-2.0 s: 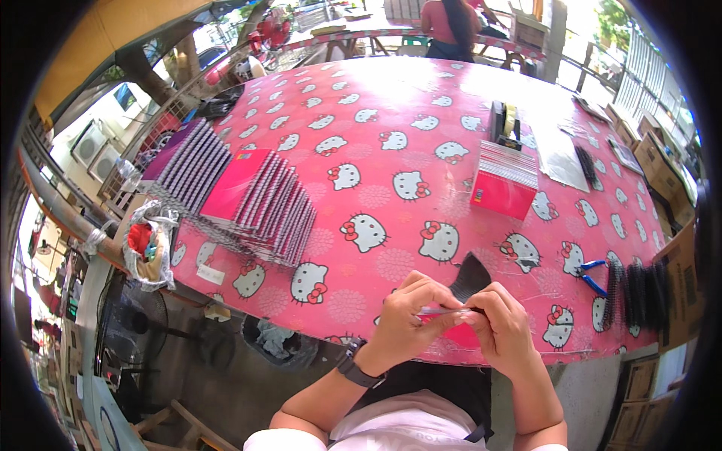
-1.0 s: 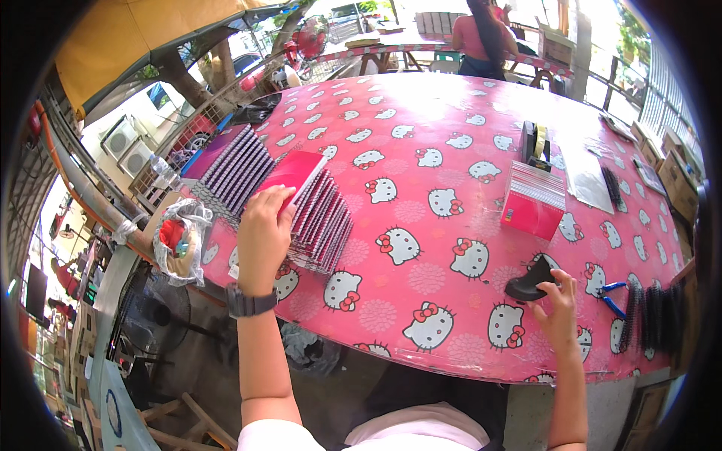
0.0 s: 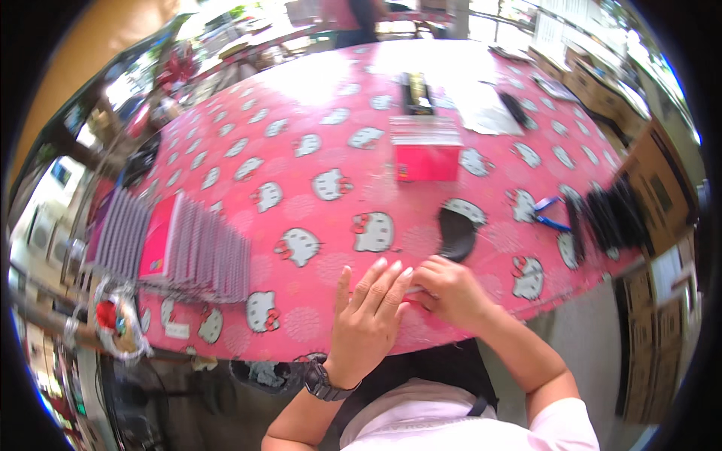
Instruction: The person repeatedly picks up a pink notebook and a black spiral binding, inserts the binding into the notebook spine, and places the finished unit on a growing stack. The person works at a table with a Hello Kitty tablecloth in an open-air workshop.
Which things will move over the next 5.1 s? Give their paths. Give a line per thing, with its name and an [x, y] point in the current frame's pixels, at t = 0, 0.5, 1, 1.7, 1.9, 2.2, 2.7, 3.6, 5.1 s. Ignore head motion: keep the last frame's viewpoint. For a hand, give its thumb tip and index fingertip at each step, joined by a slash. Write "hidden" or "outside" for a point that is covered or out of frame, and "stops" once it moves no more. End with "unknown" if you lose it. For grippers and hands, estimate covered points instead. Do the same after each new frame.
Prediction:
pink notebook: [404, 300] [386, 294] [386, 293] [385, 298] [385, 298] [385, 298] [385, 298] [391, 304] [390, 307]
black rubber pad: [456, 233] [456, 233] [456, 233] [456, 233] [456, 233] [456, 233] [456, 233] [456, 233] [428, 298]
black spiral binding coil: hidden [582, 216] [597, 214] [475, 273] [474, 274] [465, 288] [472, 288] [467, 298] [450, 311]
left hand: [389, 306]/[397, 273] [395, 301]/[414, 283] [403, 296]/[419, 282] [404, 300]/[417, 289] [404, 300]/[418, 289] [405, 300]/[414, 287] [421, 296]/[415, 288] [433, 311]/[429, 297] [408, 315]/[396, 267]
right hand: [417, 291]/[414, 277] [567, 205]/[575, 200] [585, 184]/[586, 174] [458, 286]/[454, 273] [458, 289]/[455, 278] [456, 301]/[449, 287] [460, 289]/[455, 285] [453, 299]/[436, 268] [437, 300]/[422, 283]

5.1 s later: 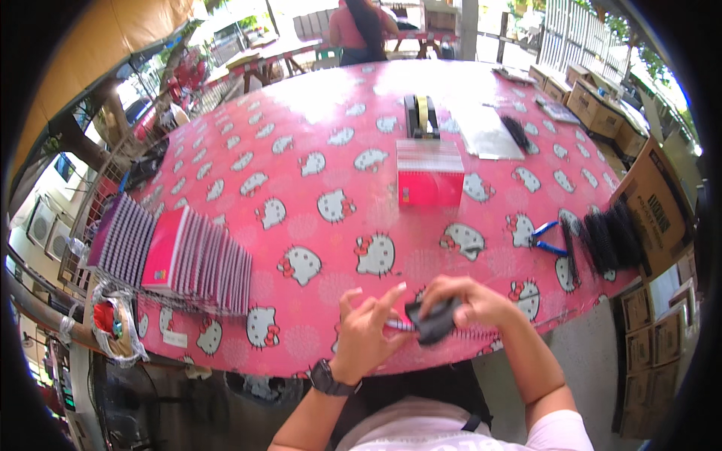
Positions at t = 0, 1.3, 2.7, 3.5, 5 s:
pink notebook: [395, 326] [417, 329] [408, 324] [396, 328] [159, 242]
black rubber pad: [433, 319] [419, 296] [440, 259] [440, 259] [432, 268]
black spiral binding coil: [453, 333] [438, 331] [434, 319] [420, 316] hidden
left hand: [412, 334]/[404, 287] [404, 332]/[386, 318] [412, 326]/[404, 315] [404, 322]/[390, 315] [144, 216]/[135, 207]
right hand: [442, 321]/[428, 304] [427, 315]/[421, 298] [407, 331]/[423, 311] [403, 329]/[407, 308] [434, 308]/[435, 267]

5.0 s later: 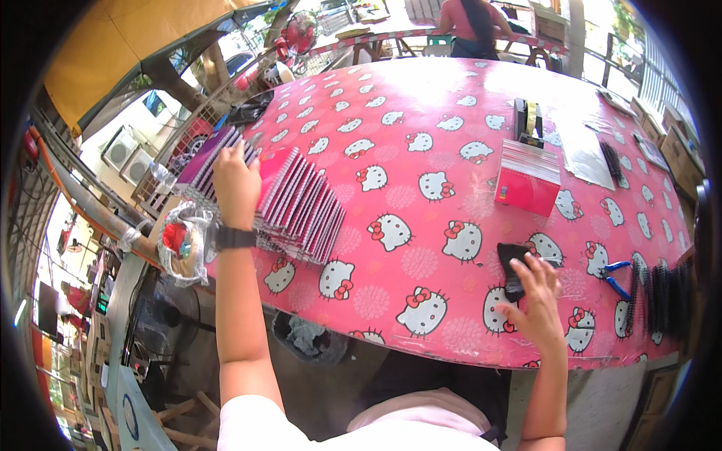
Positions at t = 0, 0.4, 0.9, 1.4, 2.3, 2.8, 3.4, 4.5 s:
pink notebook: [526, 192] [526, 192] [540, 187] [475, 312] [480, 315] [480, 310] [480, 314] [479, 317]
black spiral binding coil: hidden hidden hidden hidden [632, 297] [558, 322] [539, 335] [530, 335]
left hand: [254, 148]/[245, 140] [285, 190]/[276, 169] outside outside/[570, 447] [483, 327]/[498, 319] [482, 326]/[500, 316] [485, 327]/[498, 323] [489, 332]/[497, 327]
right hand: [502, 308]/[515, 268] [513, 285]/[513, 268] [561, 184]/[564, 179] [503, 319]/[513, 310] [637, 278]/[642, 277] [556, 316]/[551, 296] [526, 341]/[525, 328] [526, 340]/[524, 329]

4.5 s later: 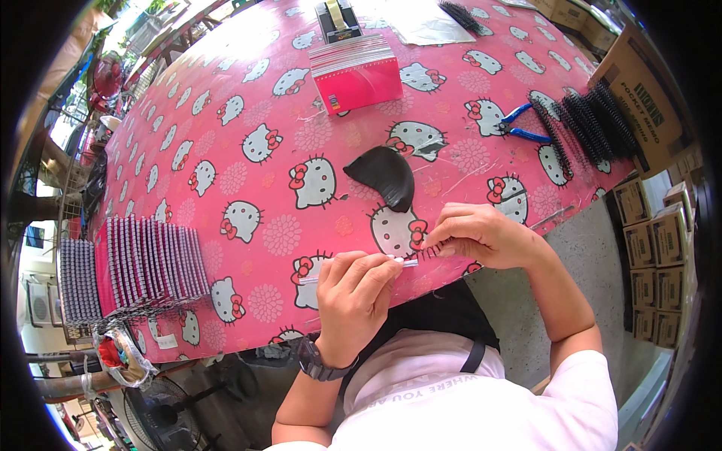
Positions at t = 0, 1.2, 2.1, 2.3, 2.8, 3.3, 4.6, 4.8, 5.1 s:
pink notebook: [360, 274] [349, 267] [330, 277] [334, 275] [337, 271] [335, 273] [374, 253] [373, 255] [372, 245]
black rubber pad: [385, 175] [361, 193] [401, 271] [399, 265] [395, 255] [370, 274] [368, 231] [368, 241] [360, 219]
black spiral binding coil: [444, 247] [440, 269] [426, 276] [423, 274] [427, 272] [412, 278] [394, 269] [395, 266] [383, 254]
left hand: [392, 271]/[396, 263] [401, 285]/[396, 268] [351, 284]/[339, 274] [356, 285]/[347, 276] [353, 278]/[347, 266] [359, 279]/[329, 234] [328, 261]/[321, 244] [330, 259]/[323, 242] [324, 259]/[320, 240]
right hand: [443, 255]/[431, 245] [370, 225]/[351, 181] [416, 276]/[388, 259] [419, 275]/[389, 264] [406, 274]/[384, 259] [376, 285]/[366, 260] [373, 235]/[365, 227] [376, 236]/[367, 228] [365, 236]/[361, 219]

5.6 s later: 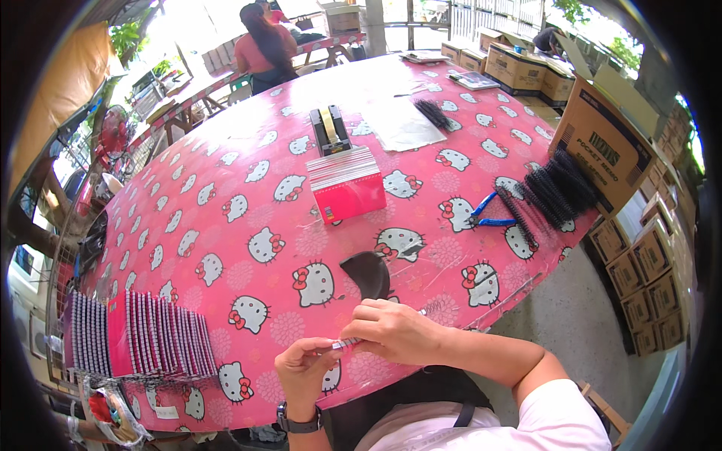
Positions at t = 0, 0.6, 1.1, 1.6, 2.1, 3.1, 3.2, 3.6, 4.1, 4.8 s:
pink notebook: [361, 342] [360, 343] [362, 348] [330, 353] [117, 337] stops
pink notebook: [350, 198] [350, 198] [350, 198] [350, 198] [350, 198] [353, 196] [354, 192] [339, 328] [364, 339] [368, 345]
black spiral binding coil: [384, 329] [383, 336] [385, 341] [321, 343] hidden hidden hidden hidden hidden hidden
left hand: [335, 350]/[329, 339] [333, 353]/[326, 344] [338, 355]/[326, 349] [289, 348]/[289, 341] [111, 358]/[107, 363] [238, 370]/[227, 360] [240, 371]/[230, 362] [324, 341]/[297, 323] [375, 347]/[376, 328] [377, 348]/[390, 329]
right hand: [360, 354]/[341, 334] [347, 355]/[339, 340] [337, 360]/[340, 343] [347, 340]/[345, 303] [430, 283]/[426, 271] [363, 182]/[357, 167] [362, 181]/[358, 169] [365, 318]/[361, 310] [388, 316]/[384, 310] [514, 201]/[520, 195]

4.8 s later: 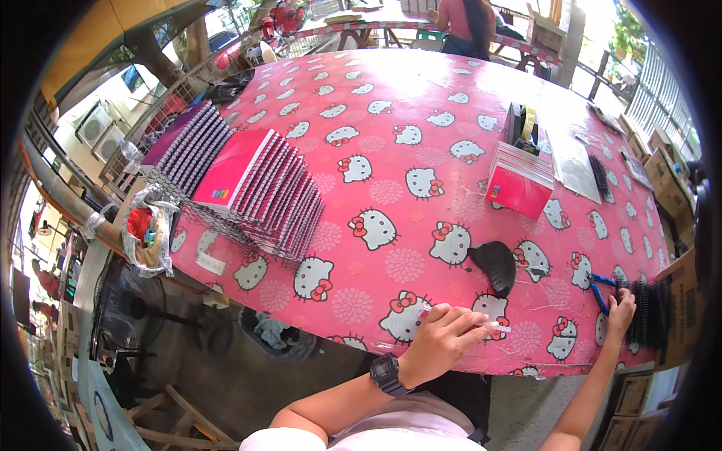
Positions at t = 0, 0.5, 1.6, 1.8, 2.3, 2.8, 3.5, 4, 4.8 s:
pink notebook: [465, 325] [451, 311] [448, 316] [447, 316] [447, 308] [447, 307] [447, 307] [445, 309] [447, 316]
black spiral binding coil: [618, 307] [612, 301] [512, 342] [511, 340] [513, 330] [510, 329] [510, 333] [510, 333] [510, 343]
left hand: [469, 333]/[495, 323] [465, 324]/[478, 315] [480, 341]/[486, 327] [480, 341]/[486, 326] [473, 327]/[483, 313] [474, 323]/[479, 310] [476, 323]/[479, 313] [474, 324]/[479, 313] [482, 342]/[487, 327]
right hand: [614, 296]/[621, 295] [600, 296]/[605, 271] [493, 347]/[495, 318] [494, 346]/[497, 318] [496, 334]/[495, 317] [494, 330]/[498, 318] [492, 335]/[497, 328] [492, 336]/[497, 320] [503, 304]/[505, 270]

